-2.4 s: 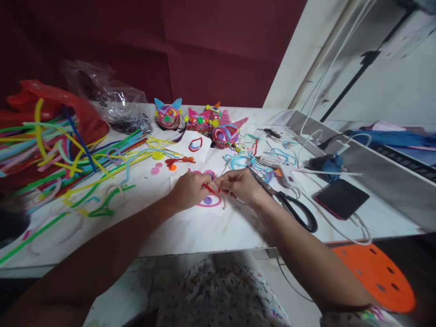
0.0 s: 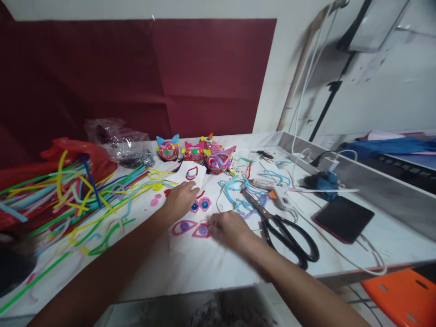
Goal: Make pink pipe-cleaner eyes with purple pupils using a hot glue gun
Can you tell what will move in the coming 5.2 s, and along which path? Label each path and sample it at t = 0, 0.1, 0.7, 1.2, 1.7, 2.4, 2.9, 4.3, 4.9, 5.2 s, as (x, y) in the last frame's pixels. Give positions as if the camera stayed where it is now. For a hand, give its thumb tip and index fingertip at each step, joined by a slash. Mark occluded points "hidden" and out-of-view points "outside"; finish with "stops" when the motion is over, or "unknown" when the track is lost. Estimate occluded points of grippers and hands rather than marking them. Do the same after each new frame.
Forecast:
left hand: (193, 195)/(198, 197) (198, 201)/(201, 203) (206, 233)/(205, 225) (202, 231)/(201, 229) (205, 233)/(203, 229) (203, 233)/(202, 231) (200, 233)/(202, 231) (201, 231)/(201, 233) (200, 226)/(201, 231) (201, 225)/(198, 231)
right hand: (213, 226)/(210, 229) (213, 226)/(210, 229) (216, 226)/(211, 229) (216, 227)/(211, 230) (214, 229)/(208, 231) (214, 228)/(207, 227) (214, 230)/(205, 227) (223, 222)/(218, 224) (293, 228)/(288, 230) (328, 222)/(320, 222)

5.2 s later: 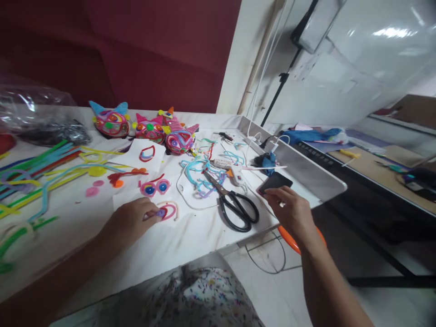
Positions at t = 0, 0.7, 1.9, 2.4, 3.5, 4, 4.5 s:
white hot glue gun: (232, 169) (232, 169) hidden (244, 161) (234, 187) (228, 189) (203, 197)
right hand: (266, 195)/(261, 195) (259, 189)/(271, 180) unknown

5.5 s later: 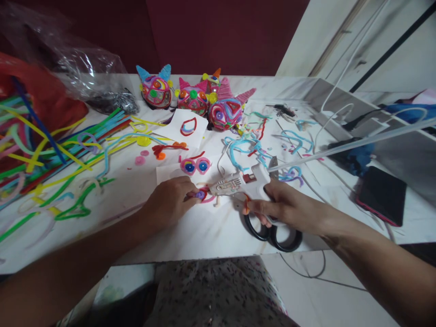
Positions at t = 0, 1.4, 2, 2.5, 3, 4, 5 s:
right hand: (242, 206)/(266, 216) (242, 206)/(265, 216) (240, 205)/(263, 213) (246, 211)/(268, 220) (246, 214)/(266, 220) (245, 205)/(266, 215) (248, 213)/(270, 218)

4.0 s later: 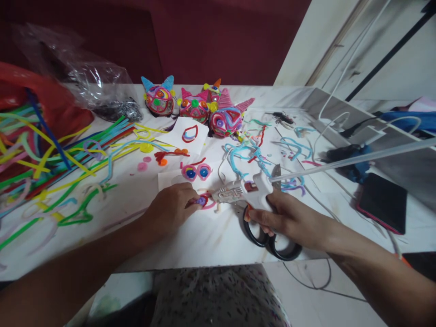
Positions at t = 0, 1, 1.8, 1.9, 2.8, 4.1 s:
white hot glue gun: (249, 190) (250, 198) (251, 192) (251, 192) (251, 199) (251, 198)
right hand: (246, 212)/(267, 222) (249, 220)/(271, 225) (248, 216)/(268, 222) (248, 216)/(268, 222) (251, 219)/(272, 225) (252, 219)/(272, 224)

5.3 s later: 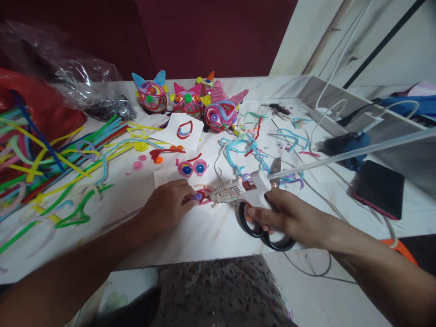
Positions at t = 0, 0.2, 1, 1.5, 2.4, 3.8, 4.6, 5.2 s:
white hot glue gun: (247, 189) (247, 189) (248, 188) (247, 188) (248, 189) hidden (261, 162) (261, 162)

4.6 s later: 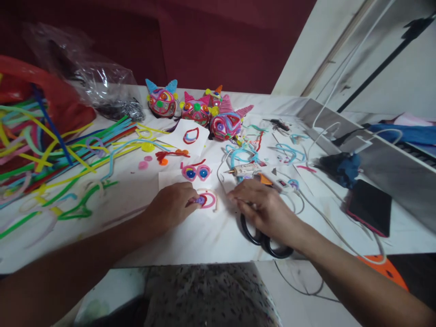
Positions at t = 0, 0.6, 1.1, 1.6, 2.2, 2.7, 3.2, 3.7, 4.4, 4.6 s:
right hand: (240, 197)/(226, 199) (217, 202)/(208, 206) (217, 204)/(206, 205) (216, 204)/(204, 206) (217, 205)/(204, 207) (218, 206)/(205, 208) (219, 205)/(207, 209) stops

